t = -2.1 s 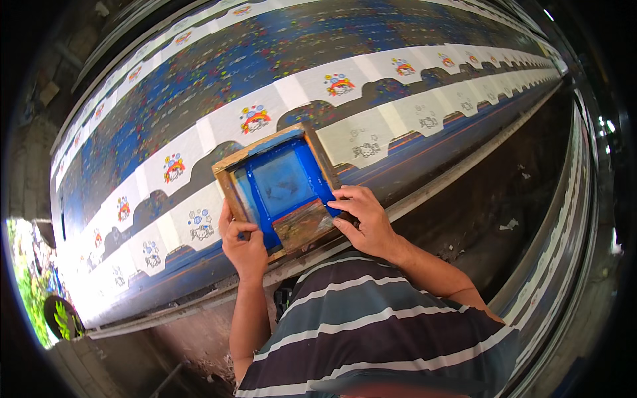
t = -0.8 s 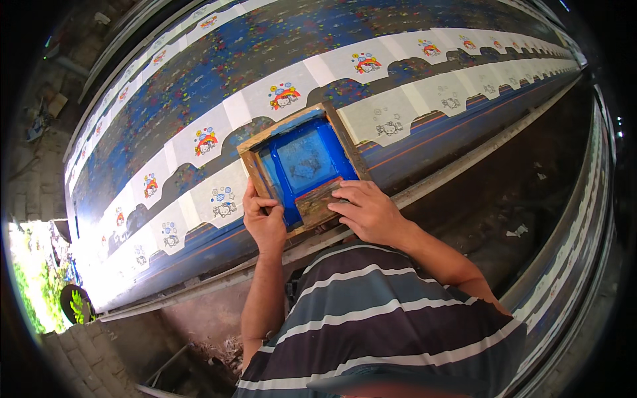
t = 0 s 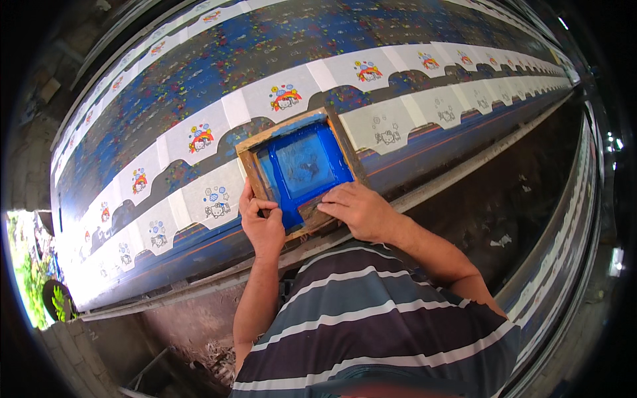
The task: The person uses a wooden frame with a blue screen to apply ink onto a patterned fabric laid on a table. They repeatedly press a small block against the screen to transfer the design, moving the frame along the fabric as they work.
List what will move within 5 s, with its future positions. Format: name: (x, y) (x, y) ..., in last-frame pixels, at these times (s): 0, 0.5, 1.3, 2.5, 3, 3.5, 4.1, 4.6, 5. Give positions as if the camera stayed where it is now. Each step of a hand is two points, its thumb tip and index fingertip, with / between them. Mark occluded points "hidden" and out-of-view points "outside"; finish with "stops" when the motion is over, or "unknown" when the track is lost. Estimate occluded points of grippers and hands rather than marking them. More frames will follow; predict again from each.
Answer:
wooden frame with blue screen: (302, 169) (297, 175) (306, 175) (352, 151) (386, 139) (375, 144) (377, 143) (381, 140) (386, 139)
small wooden squeegee block: (322, 208) (305, 171) (317, 196) (373, 186) (401, 172) (415, 167) (407, 168) (405, 161) (384, 112)
left hand: (275, 208)/(274, 207) (270, 211)/(270, 211) (279, 210)/(281, 209) (321, 187)/(324, 184) (349, 175)/(348, 170) (349, 175)/(348, 171) (352, 174)/(353, 171) (359, 172)/(359, 171) (363, 168)/(366, 167)
right hand: (339, 217)/(323, 206) (319, 177)/(303, 169) (336, 202)/(317, 194) (405, 190)/(405, 172) (438, 178)/(436, 161) (431, 188)/(430, 175) (416, 175)/(405, 165) (418, 166)/(406, 158) (401, 113)/(385, 106)

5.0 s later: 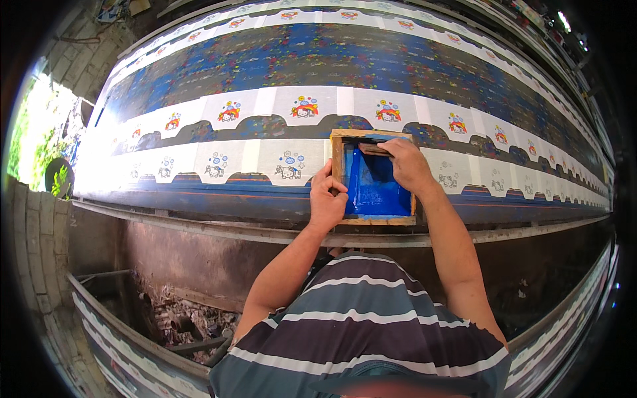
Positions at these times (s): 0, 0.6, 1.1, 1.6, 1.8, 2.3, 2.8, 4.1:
wooden frame with blue screen: (373, 176) (374, 178) (379, 174) (438, 179) (440, 180) (429, 179) (431, 179) (437, 182)
small wooden squeegee block: (379, 150) (376, 208) (383, 213) (439, 213) (440, 213) (451, 212) stops
left hand: (342, 192)/(343, 192) (343, 192)/(345, 189) (342, 192)/(347, 187) (401, 193)/(406, 189) (402, 194)/(405, 189) (398, 196)/(401, 190) (402, 195)/(405, 192) (410, 196)/(415, 194)
right hand: (395, 158)/(382, 146) (390, 220)/(378, 207) (412, 220)/(419, 205) (462, 222)/(467, 208) (468, 225)/(472, 211) (454, 233)/(457, 219) (457, 220)/(450, 209) (454, 223)/(448, 211)

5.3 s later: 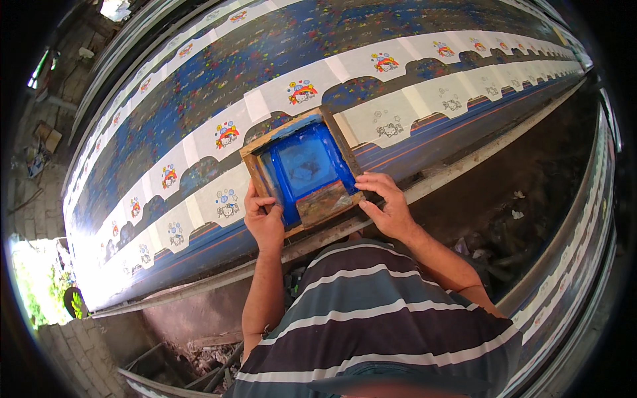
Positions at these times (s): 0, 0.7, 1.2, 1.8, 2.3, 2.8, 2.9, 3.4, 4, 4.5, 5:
wooden frame with blue screen: (303, 170) (306, 169) (309, 168) (309, 169) (309, 168) (311, 169) (309, 169) (311, 168) (363, 139) (384, 132) (374, 137)
small wooden squeegee block: (322, 203) (321, 202) (325, 204) (325, 205) (318, 186) (303, 150) (307, 163) (322, 203) (384, 174) (401, 164) (407, 161)
left hand: (278, 205)/(272, 200) (283, 203)/(280, 202) (285, 200)/(283, 200) (287, 201)/(287, 201) (290, 201)/(289, 200) (290, 203)/(290, 202) (290, 202)/(291, 202) (288, 203)/(289, 200) (335, 175)/(337, 172) (351, 167)/(349, 165) (350, 170)/(349, 169)
right hand: (362, 204)/(357, 186) (336, 213)/(323, 202) (339, 211)/(322, 202) (339, 213)/(325, 203) (333, 192)/(317, 183) (319, 152)/(303, 147) (323, 165)/(307, 159) (337, 217)/(323, 204) (415, 171)/(415, 152) (437, 165)/(435, 148) (420, 177)/(412, 165)

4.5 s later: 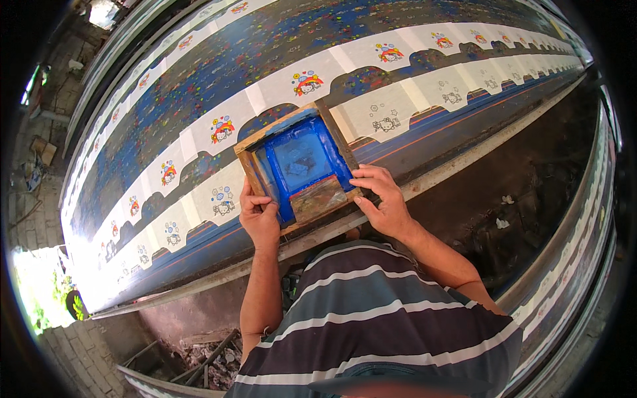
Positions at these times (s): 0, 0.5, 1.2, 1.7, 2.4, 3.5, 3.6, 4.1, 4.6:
wooden frame with blue screen: (299, 165) (299, 166) (304, 164) (305, 166) (307, 165) (377, 128) stops
small wooden squeegee block: (317, 199) (316, 200) (323, 204) (306, 163) (319, 190) (397, 161) (397, 161) (403, 158) (401, 156)
left hand: (274, 200)/(268, 199) (274, 202)/(270, 203) (280, 201)/(277, 202) (287, 198)/(286, 198) (291, 196)/(290, 193) (346, 164)/(344, 162) (346, 165)/(343, 163) (350, 165)/(348, 164) (351, 166)/(351, 165)
right hand: (357, 200)/(352, 183) (333, 216)/(321, 205) (336, 211)/(322, 201) (321, 168)/(305, 161) (338, 192)/(317, 186) (434, 159)/(432, 143) (436, 159)/(434, 144) (418, 175)/(411, 163) (411, 163)/(399, 153)

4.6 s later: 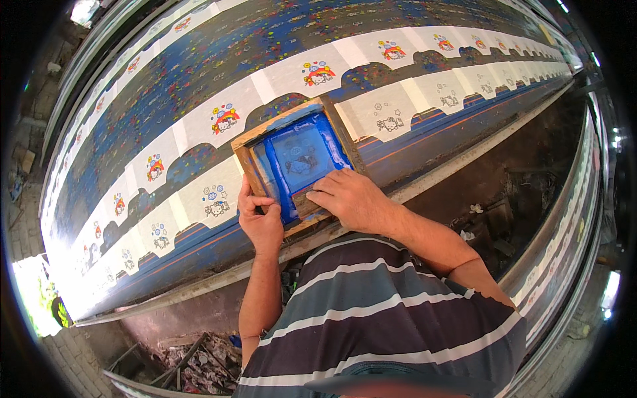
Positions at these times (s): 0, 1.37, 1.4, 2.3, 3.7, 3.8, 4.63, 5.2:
wooden frame with blue screen: (299, 163) (306, 167) (306, 167) (314, 156) (372, 128) stops
small wooden squeegee block: (317, 199) (301, 148) (303, 154) (339, 193) (407, 161) (405, 159) (399, 150) (366, 105)
left hand: (273, 202)/(271, 203) (283, 201)/(284, 202) (284, 201)/(284, 202) (287, 194)/(286, 196) (346, 164)/(346, 162) (347, 163)/(348, 162) (348, 159)/(349, 163) (346, 157)/(345, 156)
right hand: (327, 206)/(315, 195) (316, 150)/(297, 145) (319, 155)/(300, 150) (377, 179)/(375, 162) (415, 171)/(406, 161) (412, 168)/(402, 159) (409, 157)/(398, 147) (380, 112)/(364, 104)

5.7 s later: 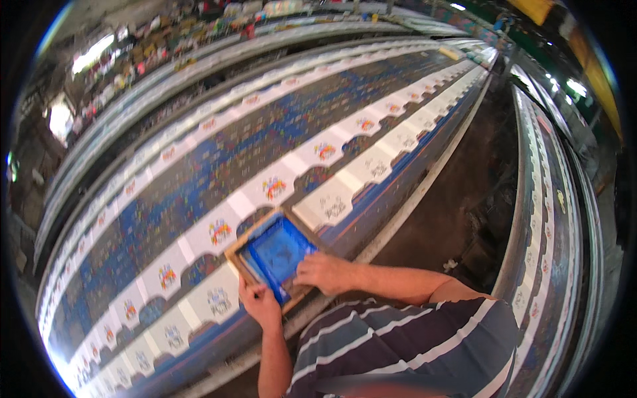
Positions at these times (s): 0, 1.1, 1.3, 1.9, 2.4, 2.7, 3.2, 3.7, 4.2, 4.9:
wooden frame with blue screen: (278, 259) (329, 215) (329, 214) (322, 221) (327, 218) (331, 216) (333, 215) (331, 217) (362, 186) (373, 175)
small wooden squeegee block: (298, 283) (353, 234) (353, 235) (357, 230) (358, 230) (332, 204) (339, 210) (357, 230) (385, 202) (395, 191)
left hand: (265, 290)/(263, 289) (314, 251)/(312, 248) (312, 253)/(309, 250) (312, 254)/(310, 251) (318, 249)/(316, 247) (321, 245)/(320, 244) (323, 244)/(325, 242) (322, 247)/(322, 242) (351, 216)/(353, 212) (360, 211)/(359, 206)
right hand: (311, 286)/(299, 283) (383, 223)/(375, 211) (385, 221)/(377, 210) (366, 237)/(356, 231) (368, 228)/(355, 228) (341, 202)/(330, 201) (352, 207)/(338, 208) (373, 235)/(361, 226) (403, 193)/(398, 183) (415, 182)/(410, 172)

